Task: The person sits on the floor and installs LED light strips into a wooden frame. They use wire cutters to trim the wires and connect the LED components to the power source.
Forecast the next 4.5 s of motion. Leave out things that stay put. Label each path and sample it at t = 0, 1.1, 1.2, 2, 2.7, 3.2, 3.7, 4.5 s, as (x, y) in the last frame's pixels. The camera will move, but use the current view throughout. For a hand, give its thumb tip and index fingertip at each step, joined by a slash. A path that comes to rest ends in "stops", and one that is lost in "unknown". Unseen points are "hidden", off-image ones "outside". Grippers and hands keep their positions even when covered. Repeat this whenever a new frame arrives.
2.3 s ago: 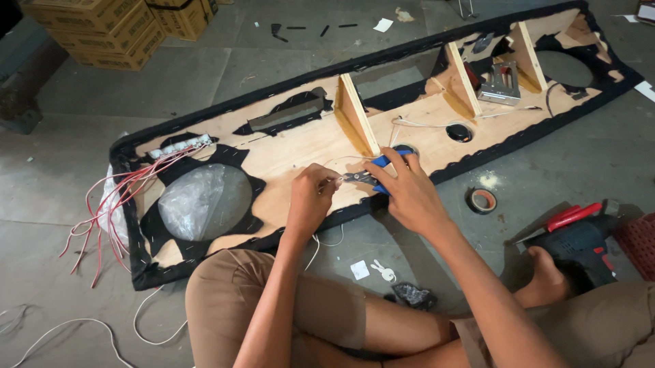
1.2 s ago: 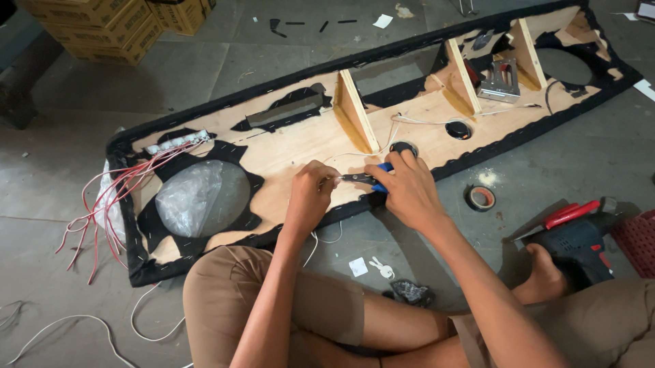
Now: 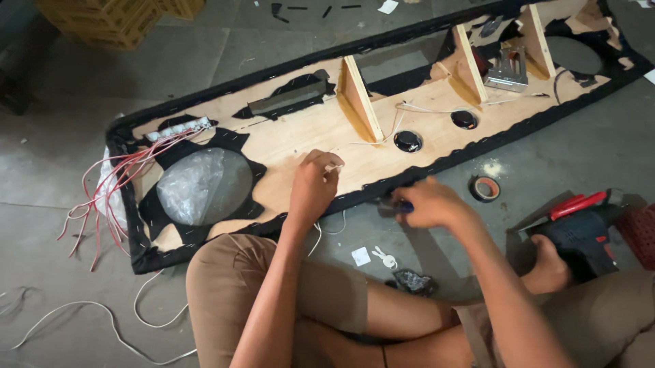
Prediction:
blue-handled wire cutters: (397, 208) (416, 226) (416, 226) (416, 226) (416, 226) (416, 226) (398, 215) (358, 193)
short thin white wire: (353, 144) (340, 143) (341, 141) (345, 137) (342, 139) (345, 144) (344, 145) (340, 149)
left hand: (333, 169)/(339, 163) (349, 179)/(347, 178) (349, 177)/(344, 182) (350, 177)/(336, 178) (343, 174)/(345, 174) (333, 168)/(333, 165) (315, 159)/(312, 154) (314, 154)/(318, 160)
right hand: (402, 221)/(398, 203) (355, 174)/(355, 178) (353, 174)/(355, 176) (353, 181)/(357, 182) (356, 175)/(360, 178) (353, 173)/(356, 178) (397, 235)/(390, 200) (353, 184)/(340, 178)

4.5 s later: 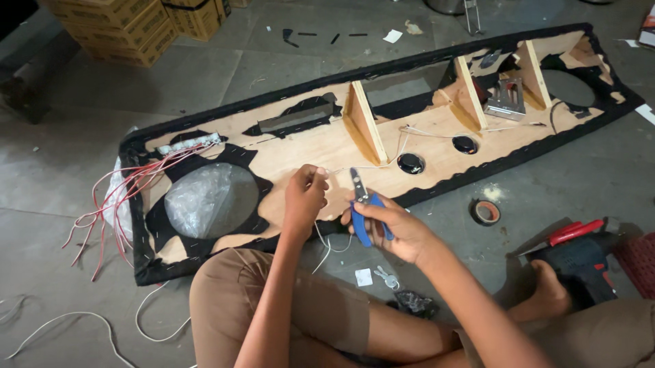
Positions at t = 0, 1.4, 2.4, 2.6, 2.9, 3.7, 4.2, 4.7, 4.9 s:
blue-handled wire cutters: (364, 210) (362, 201) (346, 199) (343, 199) (342, 200) (341, 200) (348, 201) (365, 196) (365, 199)
short thin white wire: (346, 169) (362, 171) (363, 177) (362, 177) (361, 177) (358, 171) (351, 164) (348, 154) (348, 155)
long white wire: (326, 252) (327, 258) (344, 262) (344, 262) (346, 261) (346, 261) (338, 258) stops
left hand: (321, 172)/(325, 178) (335, 187)/(342, 195) (325, 181)/(329, 190) (323, 182)/(327, 192) (320, 182)/(327, 191) (317, 182)/(324, 191) (325, 178)/(323, 175) (338, 184)/(323, 160) (339, 188)/(326, 156)
right hand: (358, 202)/(346, 196) (359, 209)/(361, 198) (339, 204)/(347, 198) (339, 205)/(346, 200) (337, 206)/(346, 202) (336, 206)/(340, 205) (346, 213)/(339, 200) (365, 211)/(354, 200) (364, 212)/(352, 203)

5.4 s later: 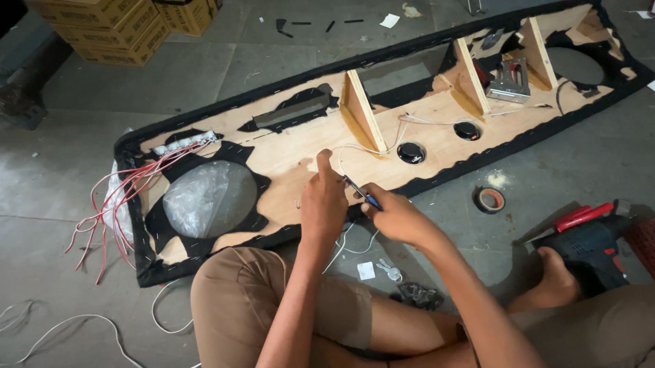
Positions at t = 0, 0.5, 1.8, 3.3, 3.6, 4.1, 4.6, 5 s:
left hand: (338, 183)/(330, 155) (340, 182)/(341, 180) (339, 180)/(345, 186) (337, 173)/(337, 186) (337, 172)/(336, 185) (341, 172)/(343, 184) (339, 173)/(340, 184) (330, 175)/(335, 184)

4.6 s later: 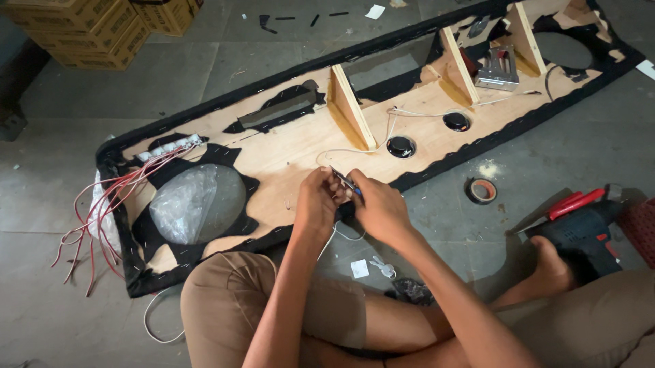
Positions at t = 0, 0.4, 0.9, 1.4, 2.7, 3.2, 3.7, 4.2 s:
blue-handled wire cutters: (349, 185) (343, 189) (338, 193) (337, 192) (379, 185) stops
short thin white wire: (330, 151) (328, 149) (328, 147) (334, 148) (357, 229) (343, 246) (336, 245) (342, 249)
long white wire: (327, 242) hidden hidden hidden (321, 256) (325, 254) (319, 258) (310, 272)
left hand: (327, 170)/(328, 182) (319, 172)/(324, 182) (314, 175)/(324, 184) (313, 175)/(322, 186) (287, 195)/(287, 194) (271, 201)/(268, 202) (278, 198)/(274, 201) (275, 204)/(273, 206)
right hand: (354, 196)/(353, 180) (344, 196)/(349, 186) (337, 198)/(345, 190) (335, 200)/(343, 193) (328, 182)/(319, 165) (301, 207)/(303, 204) (299, 201)/(302, 198) (302, 200)/(306, 199)

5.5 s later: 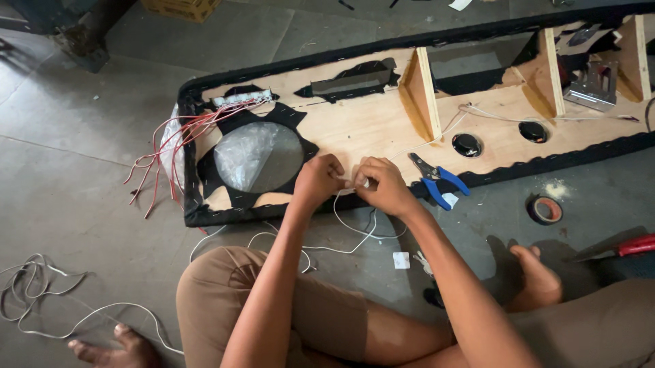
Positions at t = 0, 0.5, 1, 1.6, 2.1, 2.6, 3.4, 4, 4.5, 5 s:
left hand: (347, 186)/(337, 174) (337, 177)/(339, 169) (338, 174)/(340, 171) (339, 174)/(342, 171) (343, 175)/(342, 169) (344, 171)/(342, 168) (348, 173)/(342, 168) (345, 170)/(343, 167) (341, 170)/(343, 168) (347, 172)/(340, 169)
right hand: (358, 188)/(362, 185) (358, 191)/(362, 187) (354, 176)/(355, 176) (355, 173)/(354, 168) (357, 171)/(353, 168) (356, 171)/(354, 169) (352, 173)/(352, 167) (358, 160)/(355, 154) (353, 172)/(354, 160) (360, 166)/(364, 148)

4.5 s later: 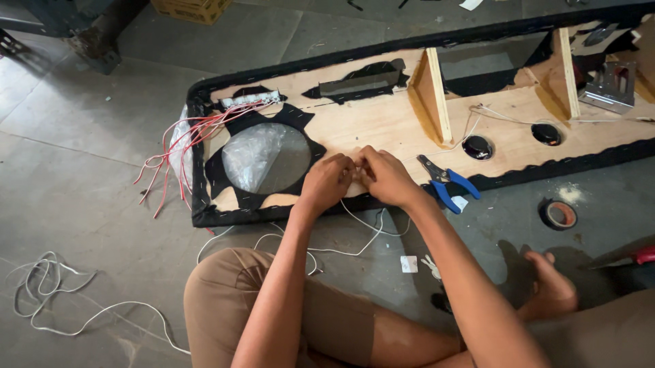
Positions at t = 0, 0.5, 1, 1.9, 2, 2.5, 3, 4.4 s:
right hand: (361, 175)/(361, 162) (368, 169)/(372, 150) (361, 171)/(371, 153) (367, 173)/(374, 148) (365, 176)/(372, 149) (369, 175)/(368, 147) stops

